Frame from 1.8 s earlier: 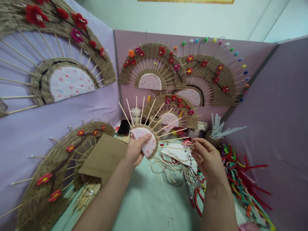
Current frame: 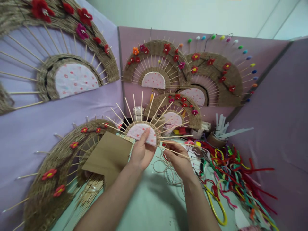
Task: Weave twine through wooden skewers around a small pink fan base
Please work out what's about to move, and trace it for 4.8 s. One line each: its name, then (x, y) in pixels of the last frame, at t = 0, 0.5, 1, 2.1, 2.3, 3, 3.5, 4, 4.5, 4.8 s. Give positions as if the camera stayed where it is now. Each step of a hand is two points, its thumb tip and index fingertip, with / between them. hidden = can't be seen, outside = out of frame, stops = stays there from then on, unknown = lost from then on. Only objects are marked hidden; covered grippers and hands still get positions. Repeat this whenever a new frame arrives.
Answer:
small pink fan base with wooden skewers: (143, 133) (144, 132) (142, 130) (139, 130) (139, 129) (131, 127) (145, 135) (149, 135) (148, 134) (144, 131)
left hand: (151, 129)/(152, 127) (151, 129)/(149, 128) (151, 129)/(148, 127) (141, 125)/(149, 126) (141, 125)/(147, 126) (134, 124)/(135, 123) (148, 131)/(151, 131) (151, 131)/(158, 134) (151, 131)/(155, 133) (148, 128)/(150, 130)
right hand: (163, 150)/(163, 142) (170, 151)/(168, 149) (191, 145)/(189, 147) (160, 157)/(160, 161) (160, 157)/(159, 161) (175, 159)/(175, 165) (160, 151)/(161, 156) (182, 141)/(180, 142) (184, 142)/(183, 144) (193, 149)/(193, 150)

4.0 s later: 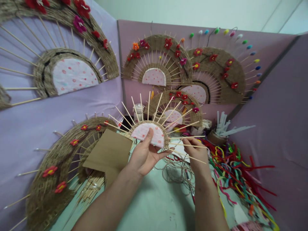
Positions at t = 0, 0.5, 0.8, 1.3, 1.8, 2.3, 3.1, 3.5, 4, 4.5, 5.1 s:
small pink fan base with wooden skewers: (150, 133) (148, 132) (144, 128) (153, 134) (167, 144) (167, 144) (156, 136) (165, 143) (166, 145) (165, 145) (168, 147)
loose jute twine strand: (174, 168) (174, 168) (174, 165) (176, 167) (180, 177) (178, 175) (180, 168) (181, 172) (178, 177) (178, 176) (180, 176)
left hand: (152, 128)/(159, 132) (152, 128)/(156, 130) (148, 126)/(151, 127) (156, 131)/(161, 134) (169, 140)/(177, 144) (170, 141)/(178, 145) (162, 136)/(165, 137) (169, 142)/(176, 146) (173, 146)/(180, 147) (172, 145)/(178, 147) (175, 149)/(181, 149)
right hand: (182, 138)/(181, 139) (185, 140)/(184, 141) (194, 147)/(194, 148) (195, 142)/(196, 143) (185, 137)/(185, 140) (191, 137)/(192, 139) (212, 148)/(216, 145) (194, 143)/(194, 142) (189, 137)/(189, 138) (190, 137)/(190, 138) (191, 138)/(191, 140)

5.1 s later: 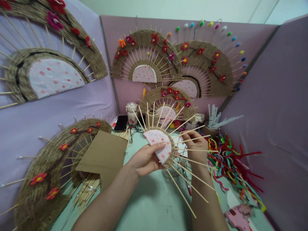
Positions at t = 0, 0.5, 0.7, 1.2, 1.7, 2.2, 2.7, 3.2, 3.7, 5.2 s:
small pink fan base with wooden skewers: (159, 144) (156, 141) (154, 139) (154, 141) (166, 149) (162, 148) (160, 146) (152, 140) (157, 147) (160, 151)
loose jute twine strand: (173, 170) (174, 166) (174, 164) (175, 166) (182, 168) (177, 169) (176, 168) (174, 164) (176, 166) (177, 165)
left hand: (166, 145)/(172, 144) (162, 141)/(166, 140) (159, 139)/(162, 138) (159, 141)/(161, 140) (170, 149)/(176, 149) (168, 150)/(170, 146) (166, 148)/(168, 144) (158, 142)/(158, 139) (163, 150)/(166, 148) (166, 150)/(165, 148)
right hand: (182, 132)/(182, 135) (192, 135)/(193, 134) (205, 138)/(205, 134) (192, 137)/(192, 135) (178, 132)/(178, 135) (181, 132)/(180, 134) (182, 131)/(182, 134) (202, 138)/(203, 134) (184, 134)/(183, 135) (187, 138)/(189, 140)

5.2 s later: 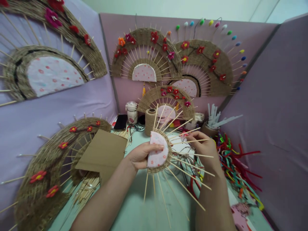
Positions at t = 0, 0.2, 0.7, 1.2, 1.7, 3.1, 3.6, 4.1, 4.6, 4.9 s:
small pink fan base with wooden skewers: (159, 150) (157, 149) (164, 157) (166, 162) (166, 164) (167, 173) (168, 173) (167, 173) (165, 170) (165, 173)
loose jute twine strand: (176, 164) (176, 164) (184, 159) (179, 143) (177, 141) (185, 150) (175, 143) (177, 143) (183, 144) (188, 146)
left hand: (165, 149)/(164, 147) (163, 148)/(163, 146) (171, 158)/(170, 157) (173, 164)/(174, 160) (175, 156)/(173, 158) (178, 168)/(177, 166) (178, 161)/(177, 162) (176, 153)/(179, 147) (174, 153)/(177, 147) (176, 158)/(174, 149)
right hand: (186, 136)/(188, 139) (196, 139)/(196, 137) (201, 133)/(205, 132) (176, 130)/(178, 130) (175, 131)/(176, 131) (189, 133)/(190, 132) (172, 133)/(172, 132) (176, 132)/(176, 131) (194, 133)/(195, 130) (210, 135)/(212, 130)

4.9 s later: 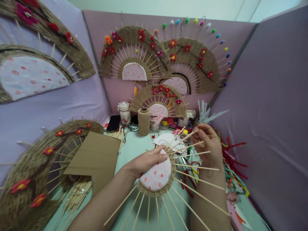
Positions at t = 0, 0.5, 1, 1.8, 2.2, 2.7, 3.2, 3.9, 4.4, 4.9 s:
small pink fan base with wooden skewers: (157, 171) (160, 180) (163, 179) (162, 184) (156, 174) (144, 153) (142, 147) (141, 140) (138, 131) (145, 130)
loose jute twine strand: (178, 142) (158, 145) (156, 146) (177, 152) (174, 144) (163, 145) (159, 148) (154, 165) (147, 173) (152, 167)
left hand: (166, 156)/(166, 147) (171, 163)/(176, 157) (173, 160)/(176, 154) (176, 170)/(178, 165) (167, 159)/(170, 152) (148, 138)/(145, 128) (143, 132)/(141, 124) (133, 129)/(131, 128) (122, 126)/(124, 126) (128, 125)/(132, 126)
right hand: (198, 131)/(200, 126) (154, 135)/(156, 134) (154, 135)/(156, 134) (194, 135)/(194, 131) (189, 132)/(190, 130) (164, 143)/(164, 141) (160, 138)/(161, 138) (147, 142)/(146, 140) (140, 139)/(140, 143) (150, 136)/(149, 139)

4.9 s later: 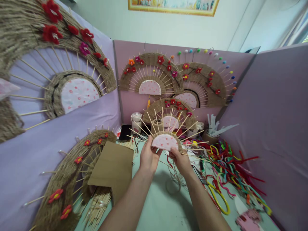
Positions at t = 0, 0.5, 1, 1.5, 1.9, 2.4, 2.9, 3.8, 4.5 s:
small pink fan base with wooden skewers: (166, 141) (167, 139) (166, 140) (162, 147) (164, 159) (168, 161) (167, 162) (165, 166) (167, 161)
loose jute twine strand: (174, 178) (174, 179) (175, 181) (177, 179) (180, 173) (183, 162) (181, 160) (187, 151) (183, 177)
left hand: (151, 135)/(154, 137) (153, 136)/(155, 132) (155, 137)/(155, 134) (154, 135)/(153, 132) (168, 144)/(166, 137) (173, 147)/(170, 143) (171, 145)/(170, 143) (174, 151)/(173, 151) (166, 141)/(165, 140)
right hand: (171, 147)/(168, 150) (172, 145)/(171, 149) (170, 147)/(168, 153) (166, 155)/(166, 142) (182, 144)/(180, 146) (190, 144)/(188, 146) (185, 149)/(187, 153) (203, 144)/(204, 149) (175, 163)/(174, 165)

